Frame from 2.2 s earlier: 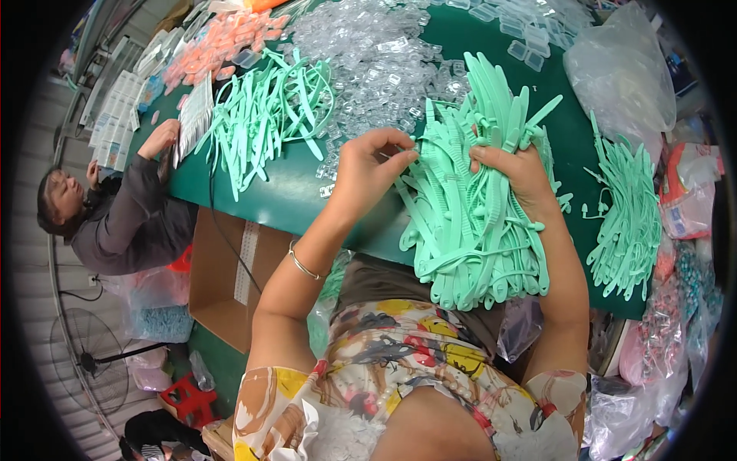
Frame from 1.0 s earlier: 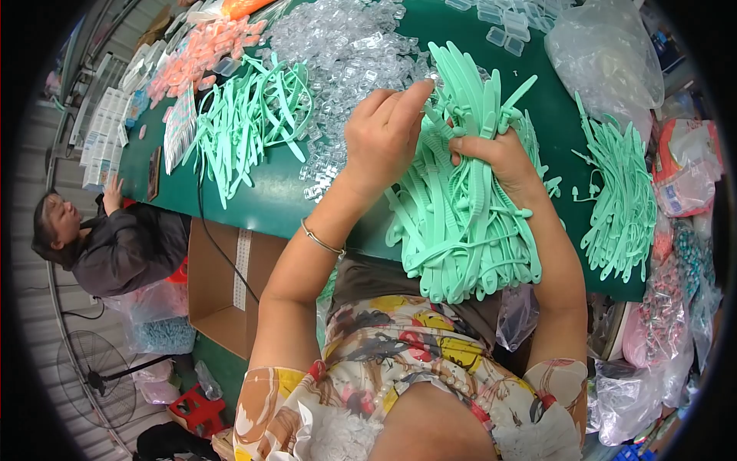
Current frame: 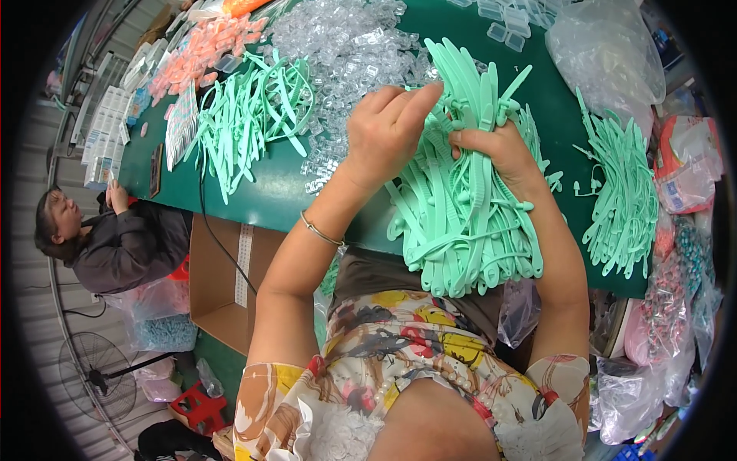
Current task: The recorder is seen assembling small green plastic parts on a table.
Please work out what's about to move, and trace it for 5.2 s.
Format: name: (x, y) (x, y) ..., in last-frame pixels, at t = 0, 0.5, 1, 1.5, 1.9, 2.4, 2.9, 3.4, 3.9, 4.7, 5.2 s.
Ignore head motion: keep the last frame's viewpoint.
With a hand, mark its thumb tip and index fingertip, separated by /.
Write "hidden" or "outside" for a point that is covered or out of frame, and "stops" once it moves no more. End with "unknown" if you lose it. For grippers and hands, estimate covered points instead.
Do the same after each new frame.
small clear plastic buckle: hidden hidden hidden hidden hidden (386, 142) (414, 103) (430, 99) (427, 100) hidden hidden
left hand: (412, 110)/(432, 85) (428, 105)/(430, 118) (446, 126)/(436, 131) (423, 108)/(429, 119) (417, 112)/(414, 125) (379, 148)/(379, 138) (408, 98)/(412, 102) (421, 89)/(428, 93) (419, 91)/(424, 95) (442, 117)/(431, 117) (419, 96)/(419, 106)
right hand: (456, 135)/(451, 121) (456, 138)/(451, 126) (452, 141)/(447, 119) (454, 137)/(453, 126) (467, 122)/(462, 112) (462, 120)/(461, 115) (460, 127)/(462, 126) (456, 130)/(451, 118) stops

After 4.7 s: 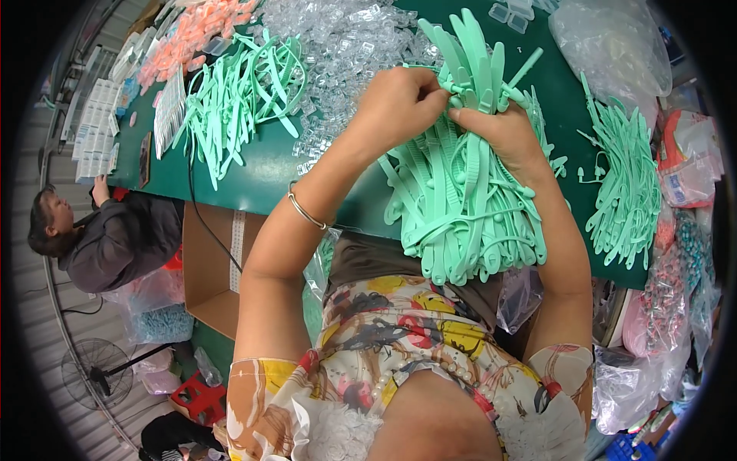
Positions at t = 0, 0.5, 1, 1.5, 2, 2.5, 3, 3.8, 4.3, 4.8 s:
small clear plastic buckle: hidden hidden hidden (363, 130) (379, 110) (399, 88) (391, 77) (403, 76) (411, 76) hidden
left hand: (442, 95)/(430, 95) (419, 72)/(419, 83) (411, 87)/(406, 98) (359, 133)/(361, 122) (363, 137)/(363, 124) (392, 97)/(391, 80) (387, 84)/(389, 67) (406, 90)/(419, 72) (404, 64)/(409, 79) (442, 89)/(431, 94)
right hand: (455, 111)/(453, 92) (454, 109)/(455, 96) (467, 101)/(457, 91) (468, 98)/(463, 92) (466, 101)/(460, 99) (462, 106)/(457, 101) stops

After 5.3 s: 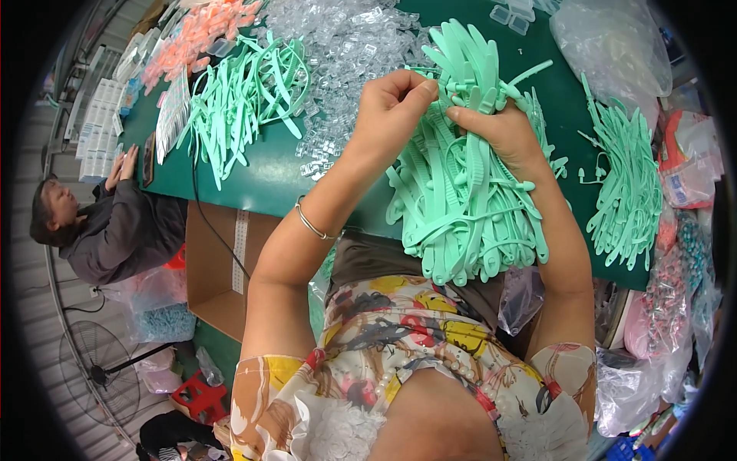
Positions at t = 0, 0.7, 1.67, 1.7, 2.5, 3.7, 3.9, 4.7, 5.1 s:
small clear plastic buckle: hidden hidden hidden hidden (370, 114) (444, 101) (443, 104) hidden hidden
left hand: (435, 83)/(437, 97) (394, 73)/(389, 85) (370, 125)/(368, 117) (370, 126)/(368, 116) (362, 120)/(366, 104) (440, 98)/(438, 101) (440, 94)/(440, 107) (445, 101)/(438, 112) (437, 95)/(439, 107)
right hand: (455, 109)/(452, 95) (472, 98)/(468, 83) (467, 104)/(462, 90) (466, 105)/(463, 89) (463, 108)/(460, 91) (458, 111)/(450, 98) (459, 109)/(456, 94) stops

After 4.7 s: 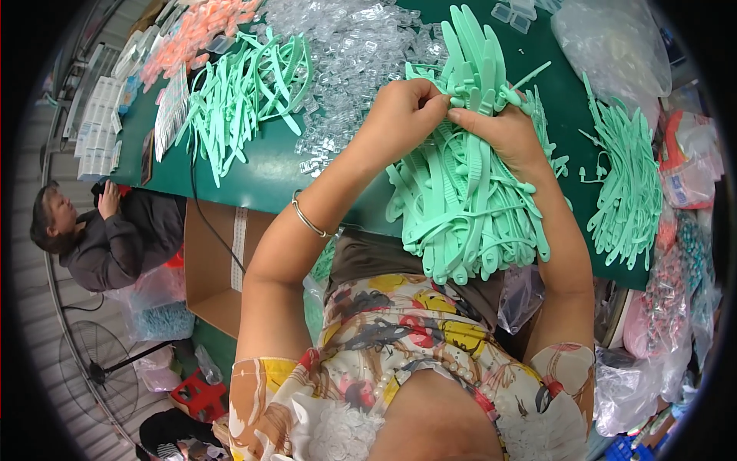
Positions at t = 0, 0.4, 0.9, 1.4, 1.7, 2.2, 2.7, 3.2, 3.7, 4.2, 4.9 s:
small clear plastic buckle: hidden hidden hidden hidden (369, 120) (418, 100) (437, 96) (445, 97) hidden hidden hidden
left hand: (445, 99)/(437, 109) (437, 92)/(439, 104) (427, 81)/(429, 94) (376, 101)/(373, 96) (365, 124)/(367, 113) (410, 97)/(411, 92) (428, 87)/(427, 83) (444, 91)/(441, 95) (445, 100)/(438, 104) (432, 80)/(434, 90) (391, 84)/(389, 81)
right hand: (455, 113)/(453, 96) (458, 111)/(456, 93) (461, 106)/(460, 89) (468, 98)/(465, 86) (465, 100)/(461, 90) (466, 105)/(460, 94) (457, 111)/(455, 96) (456, 111)/(452, 92) (456, 112)/(451, 96) (462, 106)/(459, 93) (479, 92)/(473, 83)

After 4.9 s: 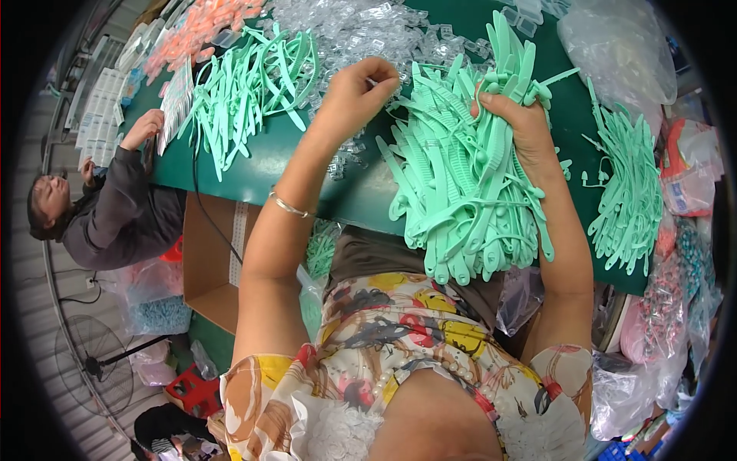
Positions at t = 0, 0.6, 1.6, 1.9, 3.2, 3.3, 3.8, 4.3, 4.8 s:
small clear plastic buckle: hidden hidden (383, 123) hidden (450, 102) (453, 102) (455, 101) hidden hidden
left hand: (398, 83)/(396, 80) (367, 137)/(368, 127) (375, 133)/(376, 126) (374, 133)/(377, 125) (442, 91)/(444, 98) (446, 95)/(446, 101) (450, 95)/(448, 106) (457, 103)/(451, 116) (440, 83)/(443, 94)
right hand: (486, 94)/(480, 84) (478, 98)/(473, 83) (475, 101)/(472, 88) (475, 102)/(473, 87) (462, 111)/(458, 99) (463, 111)/(458, 101) (464, 111)/(458, 98) (459, 114)/(457, 97) (466, 111)/(462, 96)

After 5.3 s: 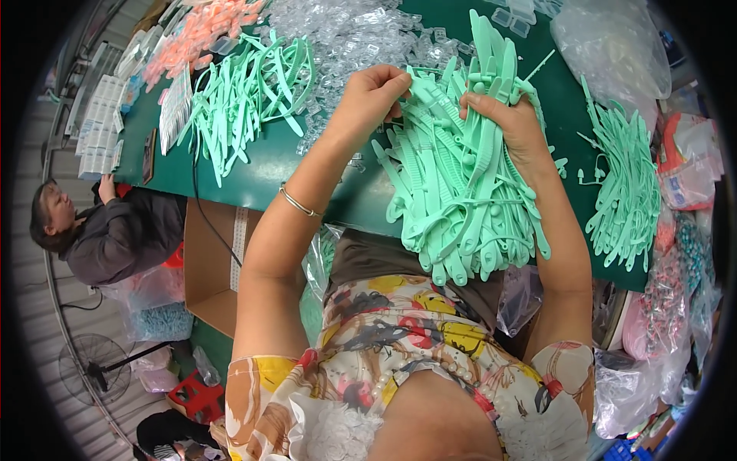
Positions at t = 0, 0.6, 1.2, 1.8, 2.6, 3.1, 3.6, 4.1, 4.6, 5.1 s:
small clear plastic buckle: hidden (382, 123) (425, 84) (438, 93) hidden hidden hidden hidden hidden hidden
small clear plastic buckle: hidden hidden hidden hidden hidden hidden hidden hidden (362, 160) (390, 117)
left hand: (411, 77)/(411, 88) (376, 130)/(376, 120) (422, 86)/(427, 74) (434, 92)/(434, 94) (430, 86)/(434, 99) (413, 80)/(412, 88) (401, 98)/(400, 91) (355, 149)/(356, 135) (354, 166)/(361, 153) (384, 117)/(385, 114)
right hand: (473, 95)/(469, 83) (469, 101)/(467, 87) (460, 111)/(457, 98) (455, 114)/(451, 98) (456, 113)/(453, 99) (469, 98)/(466, 83) (475, 93)/(467, 82) (476, 94)/(467, 81) (473, 88)/(468, 85) (469, 98)/(467, 90)

